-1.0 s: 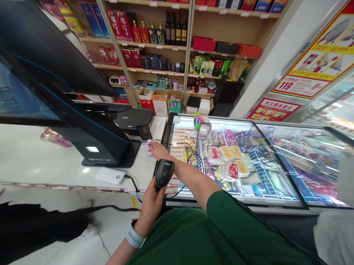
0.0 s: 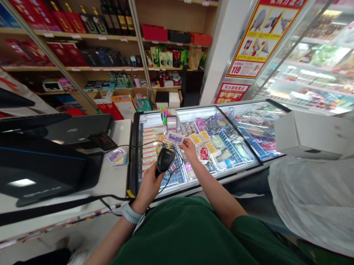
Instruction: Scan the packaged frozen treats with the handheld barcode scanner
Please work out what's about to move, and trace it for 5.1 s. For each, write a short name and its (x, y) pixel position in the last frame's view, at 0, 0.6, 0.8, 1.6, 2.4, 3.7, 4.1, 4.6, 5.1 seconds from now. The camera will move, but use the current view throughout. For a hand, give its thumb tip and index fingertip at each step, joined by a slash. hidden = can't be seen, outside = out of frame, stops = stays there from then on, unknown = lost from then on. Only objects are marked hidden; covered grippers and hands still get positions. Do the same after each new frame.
black handheld barcode scanner: (165, 160) (166, 157) (167, 157) (165, 160) (153, 165) (138, 172) (159, 164) (172, 159) (171, 159)
purple-label treat pack: (175, 138) (175, 139) (174, 139) (186, 142) stops
purple-label treat pack: (116, 156) (116, 156) (116, 156) (116, 156) (116, 156) (134, 146) (170, 136) (180, 136) (178, 136)
left hand: (165, 171)/(164, 162) (166, 168)/(166, 160) (166, 168)/(166, 159) (165, 171)/(163, 161) (153, 176)/(151, 166) (138, 185)/(137, 175) (159, 175)/(157, 164) (171, 170)/(171, 161) (170, 170)/(169, 160)
right hand: (180, 143)/(181, 141) (181, 144)/(181, 142) (180, 144)/(181, 142) (191, 141)/(190, 138) (164, 151)/(161, 143) (142, 147)/(142, 146) (178, 141)/(178, 139) (186, 142)/(187, 140) (185, 142)/(186, 139)

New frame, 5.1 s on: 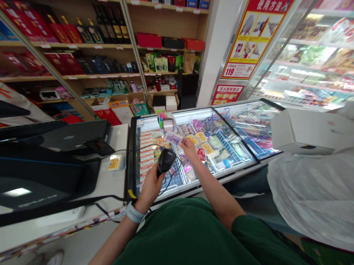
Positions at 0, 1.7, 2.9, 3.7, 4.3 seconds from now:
black handheld barcode scanner: (166, 160) (159, 165) (124, 180) (157, 164) (162, 161)
purple-label treat pack: (174, 138) (202, 138) stops
yellow-label treat pack: (115, 163) (115, 163) (117, 162) (169, 136) (170, 136)
left hand: (165, 171)/(165, 162) (159, 177)/(157, 167) (124, 193)/(122, 184) (157, 175)/(156, 166) (162, 171)/(162, 163)
right hand: (180, 144)/(181, 141) (208, 140)/(211, 139) (117, 164)/(121, 164) (176, 135)/(174, 132) (178, 136)/(176, 133)

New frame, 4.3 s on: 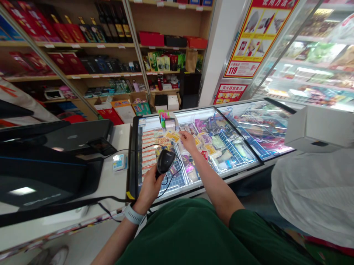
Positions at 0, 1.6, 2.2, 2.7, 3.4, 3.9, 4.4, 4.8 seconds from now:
black handheld barcode scanner: (165, 162) (163, 166) (146, 174) (123, 183) (142, 173) (169, 164) (172, 163) (172, 162)
yellow-label treat pack: (173, 136) (207, 141) stops
blue-label treat pack: (119, 162) (119, 162) (119, 162) (117, 162) (150, 146) (182, 140) stops
left hand: (165, 173)/(164, 164) (163, 178)/(161, 168) (145, 187)/(144, 177) (125, 195)/(123, 186) (142, 185)/(141, 176) (168, 176)/(167, 166) (171, 175)/(170, 164) (170, 174)/(170, 164)
right hand: (181, 136)/(178, 133) (214, 145)/(213, 144) (148, 150)/(150, 148) (116, 166)/(126, 162) (158, 148)/(156, 144) (190, 142)/(187, 137) stops

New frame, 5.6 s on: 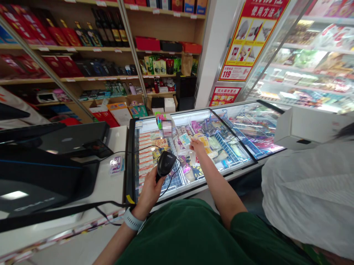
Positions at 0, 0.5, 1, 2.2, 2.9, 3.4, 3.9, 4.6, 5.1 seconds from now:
black handheld barcode scanner: (165, 164) (161, 166) (140, 176) (145, 169) (164, 160) (164, 157) (165, 157) (162, 161) (151, 164)
purple-label treat pack: (116, 164) (116, 164) (116, 164) (157, 143) (176, 138) (174, 138) (174, 138) (187, 138) (187, 138)
left hand: (165, 175)/(163, 166) (160, 178)/(159, 167) (139, 188)/(139, 180) (145, 180)/(143, 172) (165, 170)/(163, 161) (164, 168)/(163, 160) (164, 167)/(163, 160) (162, 172)/(160, 163) (151, 176)/(149, 166)
right hand: (191, 142)/(191, 140) (196, 140)/(197, 137) (129, 162)/(133, 157) (164, 147)/(163, 145) (181, 143)/(181, 141) (180, 143)/(181, 141) (181, 143)/(181, 142) (193, 140)/(195, 138) (187, 137)/(186, 132)

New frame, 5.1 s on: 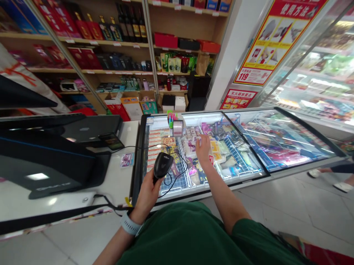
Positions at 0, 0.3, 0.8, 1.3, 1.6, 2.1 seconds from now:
black handheld barcode scanner: (163, 165) (152, 170) (128, 179) (141, 171) (159, 167) (178, 163)
purple-label treat pack: (127, 160) (127, 160) (123, 162) (139, 154) (170, 143) (192, 142)
left hand: (162, 177)/(160, 166) (151, 181)/(149, 172) (130, 190)/(127, 182) (141, 183)/(139, 175) (159, 178)/(156, 168) (177, 175)/(175, 164)
right hand: (199, 140)/(199, 135) (153, 156)/(152, 151) (124, 169)/(122, 160) (147, 153)/(145, 152) (175, 147)/(175, 145) (196, 148)/(196, 147)

